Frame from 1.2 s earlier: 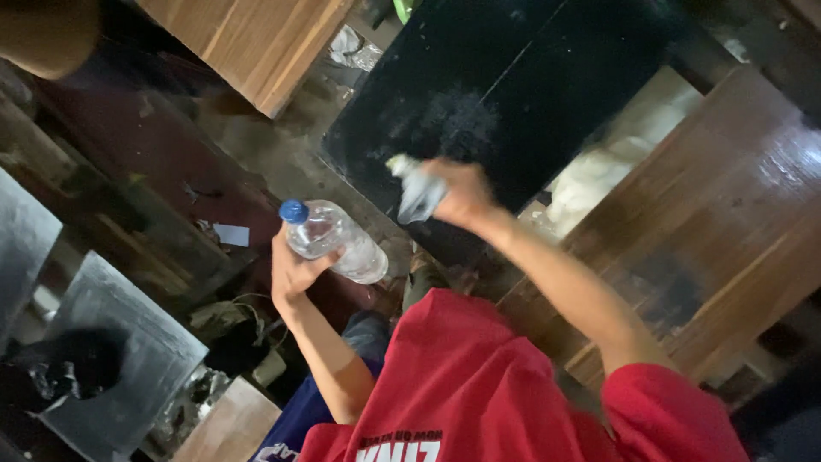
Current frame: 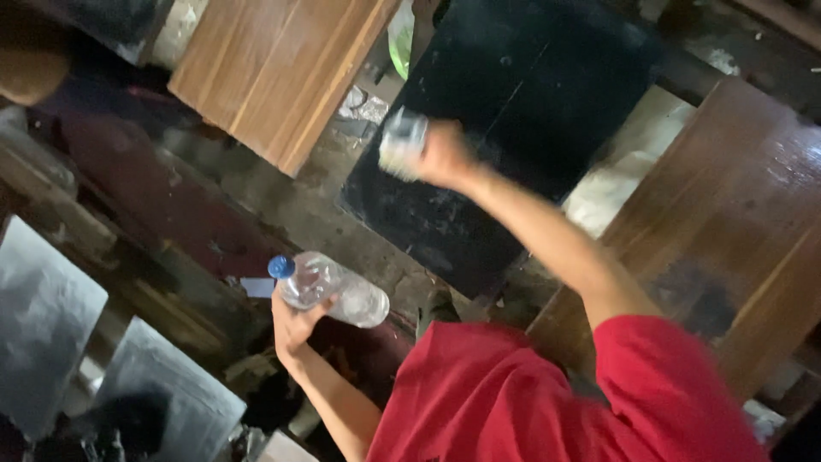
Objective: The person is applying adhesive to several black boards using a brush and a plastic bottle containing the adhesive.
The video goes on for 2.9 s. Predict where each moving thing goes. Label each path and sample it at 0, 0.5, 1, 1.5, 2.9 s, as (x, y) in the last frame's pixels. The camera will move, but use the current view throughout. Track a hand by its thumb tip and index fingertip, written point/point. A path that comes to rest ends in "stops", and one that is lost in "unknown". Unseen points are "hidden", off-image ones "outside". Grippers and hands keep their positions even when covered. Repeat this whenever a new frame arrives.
clear plastic bottle with blue cap: (332, 289) (278, 268) (297, 246) (308, 267) (244, 106)
brush with grey cloth around its handle: (404, 144) (665, 70) (392, 95) (489, 260) (407, 219)
left hand: (334, 294)/(316, 266) (278, 275)/(277, 245) (296, 259)/(298, 226) (315, 278)/(302, 251) (229, 63)/(243, 67)
right hand: (395, 154)/(399, 143) (687, 54)/(707, 58) (387, 100)/(387, 86) (475, 263)/(497, 263) (400, 216)/(425, 217)

